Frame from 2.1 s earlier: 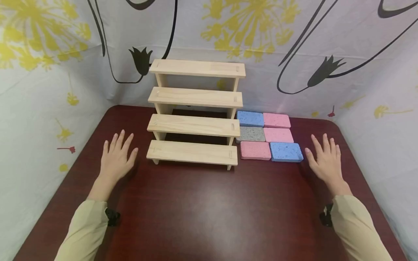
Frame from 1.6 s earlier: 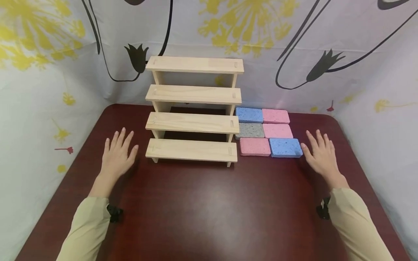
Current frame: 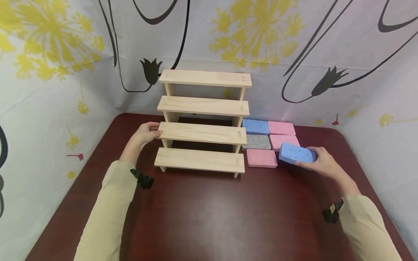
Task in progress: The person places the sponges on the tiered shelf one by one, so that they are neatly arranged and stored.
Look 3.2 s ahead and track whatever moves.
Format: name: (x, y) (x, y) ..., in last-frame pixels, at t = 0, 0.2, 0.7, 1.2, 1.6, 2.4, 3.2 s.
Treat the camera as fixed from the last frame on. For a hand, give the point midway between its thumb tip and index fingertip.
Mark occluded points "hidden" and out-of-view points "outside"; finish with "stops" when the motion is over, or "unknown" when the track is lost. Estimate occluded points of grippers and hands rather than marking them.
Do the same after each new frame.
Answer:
blue sponge: (297, 154) (291, 144) (270, 119) (240, 95) (222, 81) (187, 71) (188, 73)
right hand: (306, 156) (299, 146) (278, 120) (249, 95) (230, 80) (194, 71) (198, 73)

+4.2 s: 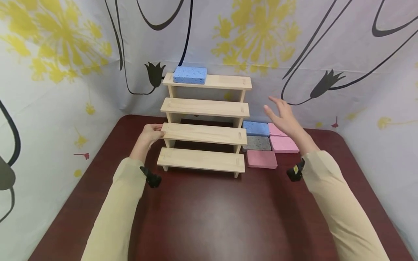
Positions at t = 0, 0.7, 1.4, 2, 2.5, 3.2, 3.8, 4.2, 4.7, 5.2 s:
dark pink sponge: (262, 159) (262, 160) (266, 150) (264, 110) (240, 82) (221, 77) stops

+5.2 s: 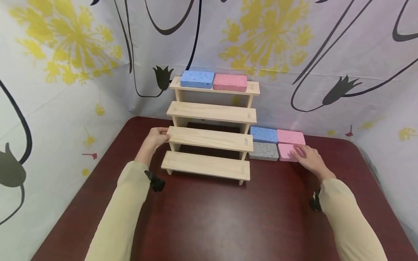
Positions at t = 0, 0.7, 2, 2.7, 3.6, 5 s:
light pink sponge: (291, 152) (290, 159) (287, 132) (261, 114) (218, 104) (192, 106)
right hand: (298, 148) (298, 159) (295, 134) (268, 116) (222, 104) (196, 108)

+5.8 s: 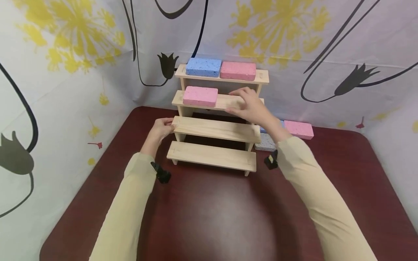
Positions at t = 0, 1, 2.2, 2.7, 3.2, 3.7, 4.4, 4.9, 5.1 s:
gray sponge: (266, 143) (267, 145) (285, 120) (267, 102) (242, 99) (232, 99) stops
right hand: (232, 102) (273, 144) (291, 120) (275, 102) (246, 99) (237, 100) (260, 95) (297, 124) (299, 134)

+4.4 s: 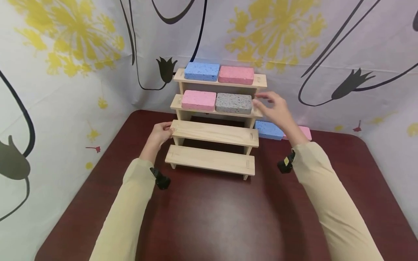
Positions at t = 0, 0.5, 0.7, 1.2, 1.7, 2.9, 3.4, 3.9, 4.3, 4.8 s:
light pink sponge: (304, 133) (293, 132) (293, 135) (296, 145) (297, 148) (240, 147) (205, 131) (193, 126) stops
right hand: (258, 99) (295, 127) (297, 137) (300, 146) (303, 147) (244, 144) (210, 129) (197, 126) (197, 126) (223, 133)

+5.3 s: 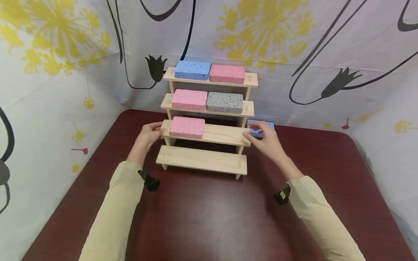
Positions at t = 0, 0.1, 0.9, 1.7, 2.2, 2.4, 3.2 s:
blue sponge: (261, 128) (261, 128) (258, 129) (271, 136) (277, 136) (271, 137) (222, 130)
right hand: (250, 130) (256, 128) (262, 130) (277, 135) (282, 136) (275, 137) (227, 132)

